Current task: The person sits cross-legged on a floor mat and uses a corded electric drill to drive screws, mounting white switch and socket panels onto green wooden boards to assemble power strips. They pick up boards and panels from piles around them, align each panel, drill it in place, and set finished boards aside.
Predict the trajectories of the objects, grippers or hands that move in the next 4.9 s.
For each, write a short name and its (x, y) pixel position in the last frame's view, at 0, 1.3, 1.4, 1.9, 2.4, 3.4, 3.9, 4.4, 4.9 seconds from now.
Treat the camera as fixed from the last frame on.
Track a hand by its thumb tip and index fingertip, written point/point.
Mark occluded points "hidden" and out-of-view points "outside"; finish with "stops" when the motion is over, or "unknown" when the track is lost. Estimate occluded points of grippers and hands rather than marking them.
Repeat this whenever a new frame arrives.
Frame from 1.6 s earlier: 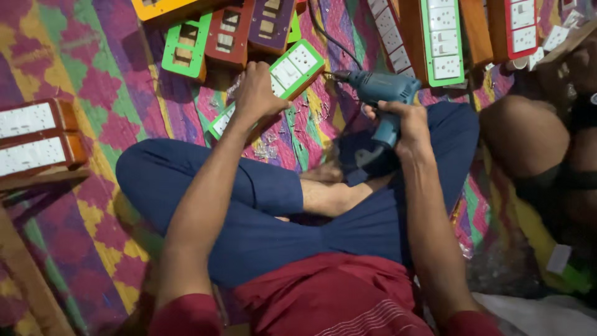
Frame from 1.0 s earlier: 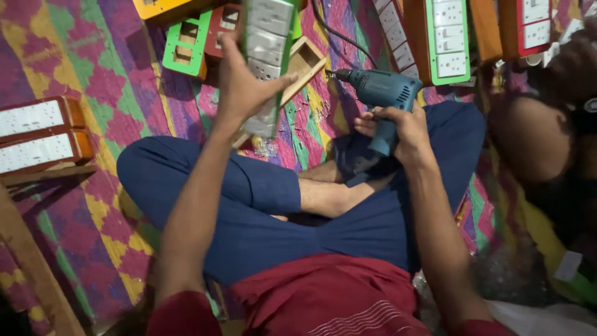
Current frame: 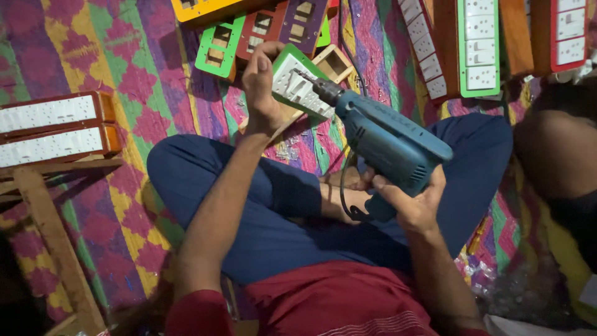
blue corded electric drill: (387, 145) (381, 156) (383, 157) (376, 159) (382, 152) (387, 141) (381, 147) (378, 148) (373, 153)
left hand: (262, 60)/(288, 52) (268, 61)/(288, 65) (271, 63)/(294, 62) (276, 67)/(298, 70) (280, 47)/(293, 43) (282, 58)/(300, 77) (268, 60)/(287, 65) (279, 60)/(295, 81) (278, 60)/(292, 85)
right hand: (376, 181)/(390, 146) (372, 196)/(396, 146) (373, 196)/(399, 144) (361, 197)/(388, 159) (370, 185)/(400, 140) (375, 174)/(400, 137) (369, 185)/(399, 139) (368, 185)/(389, 148) (363, 189)/(388, 145)

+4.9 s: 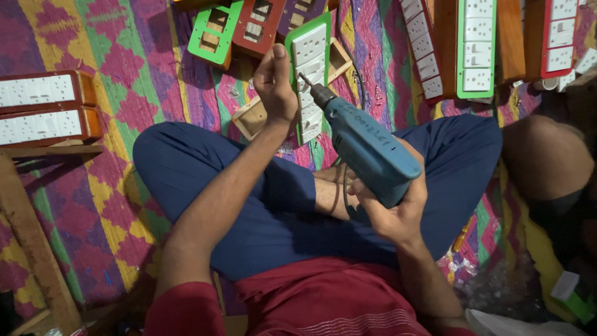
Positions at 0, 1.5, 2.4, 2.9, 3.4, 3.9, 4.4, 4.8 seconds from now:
blue corded electric drill: (370, 149) (386, 141) (373, 139) (397, 142) (439, 166) (449, 161) (425, 142) (394, 134)
green panel with white switches and sockets: (310, 79) (307, 79) (301, 83) (313, 82) (371, 86) (357, 97) (343, 54) (311, 68)
left hand: (277, 50)/(289, 77) (295, 47)/(308, 54) (282, 40)/(293, 61) (306, 45)/(317, 52) (381, 95)/(368, 91) (398, 121)/(375, 80) (351, 61)/(345, 46) (297, 33)/(307, 42)
right hand: (359, 185)/(386, 142) (375, 175)/(398, 137) (358, 170)/(388, 125) (382, 172)/(412, 125) (438, 195)/(423, 174) (447, 194)/(435, 173) (412, 178)/(413, 163) (375, 164)/(388, 139)

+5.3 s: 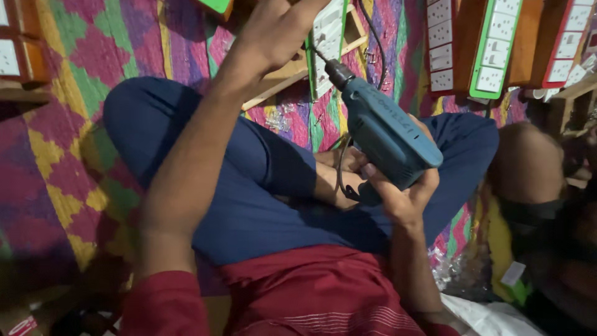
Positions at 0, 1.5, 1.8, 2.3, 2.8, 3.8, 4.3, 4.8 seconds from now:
blue corded electric drill: (388, 133) (373, 136) (371, 137) (408, 130) (410, 125) (408, 126) (406, 128) (386, 130)
green panel with white switches and sockets: (326, 37) (327, 37) (329, 37) (336, 37) (337, 38) (336, 44) (332, 47) (325, 51)
left hand: outside/(314, 27) outside outside (340, 1)/(337, 18) (338, 4)/(327, 30) (334, 4)/(324, 26) (342, 6)/(331, 6) (338, 7)/(304, 30)
right hand: (369, 168)/(408, 121) (358, 168)/(400, 128) (354, 168)/(396, 127) (386, 158)/(422, 119) (387, 155)/(425, 116) (386, 153)/(423, 120) (385, 157)/(426, 117) (372, 165)/(407, 119)

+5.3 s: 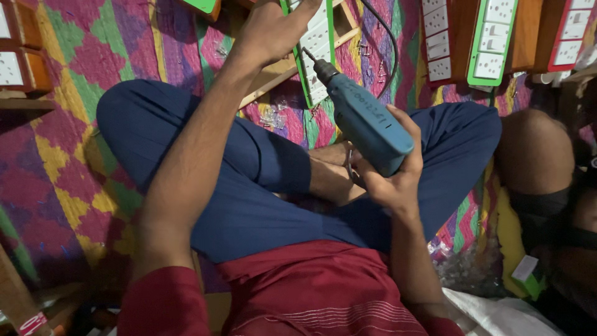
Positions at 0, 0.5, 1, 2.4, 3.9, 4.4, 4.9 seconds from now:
blue corded electric drill: (369, 124) (361, 122) (403, 121) (399, 122) (407, 115) (408, 115) (410, 99)
green panel with white switches and sockets: (313, 43) hidden hidden (325, 62) (332, 66) stops
right hand: (355, 158)/(391, 110) (352, 153)/(387, 110) (386, 148)/(412, 113) (389, 151)/(415, 112) (399, 139)/(410, 114) (399, 140)/(410, 112) (404, 126)/(418, 91)

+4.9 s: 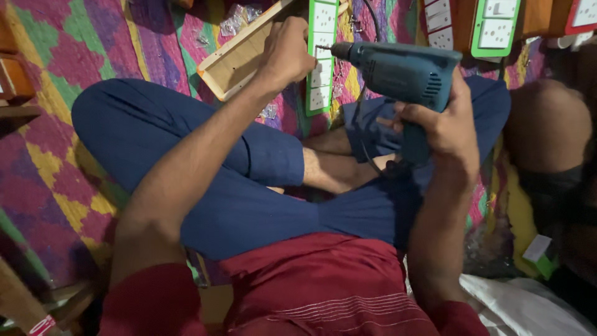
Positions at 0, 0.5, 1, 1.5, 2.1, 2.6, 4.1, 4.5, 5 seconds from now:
blue corded electric drill: (405, 77) (428, 91) (420, 98) (421, 97) (421, 97) (420, 97) stops
left hand: (314, 53)/(310, 44) (330, 77)/(317, 31) (327, 77)/(312, 34) (326, 78)/(312, 38) (327, 78)/(311, 33) (327, 78)/(310, 33) (323, 75)/(307, 24) (322, 74)/(306, 23) (323, 72)/(311, 19)
right hand: (400, 107)/(414, 67) (424, 119)/(429, 84) (420, 122)/(423, 95) (422, 121)/(423, 95) (425, 121)/(422, 97) (424, 119)/(421, 96) (416, 115)/(416, 93) (416, 115)/(417, 92) (419, 119)/(422, 94)

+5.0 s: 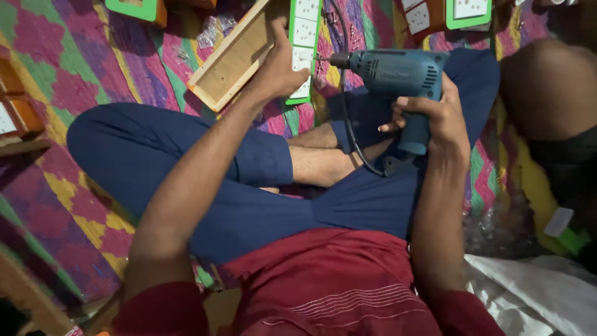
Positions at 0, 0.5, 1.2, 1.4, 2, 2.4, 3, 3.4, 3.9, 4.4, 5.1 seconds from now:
blue corded electric drill: (397, 77) (392, 76) (387, 78) (384, 77) (382, 77) (378, 78) (374, 79) (396, 88) (388, 93) stops
left hand: (308, 67)/(287, 16) (305, 64)/(294, 17) (303, 66)/(292, 23) (301, 66)/(292, 25) (298, 64)/(289, 27) (297, 63)/(281, 32) (296, 63)/(283, 37) (303, 64)/(285, 40) (301, 74)/(283, 43) (302, 82)/(284, 46) (301, 80)/(281, 45)
right hand: (403, 100)/(404, 74) (396, 106)/(397, 77) (390, 107)/(393, 76) (385, 107)/(391, 73) (384, 104)/(389, 75) (374, 104)/(384, 74) (374, 105)/(384, 73) (399, 114)/(400, 87) (390, 116)/(392, 91) stops

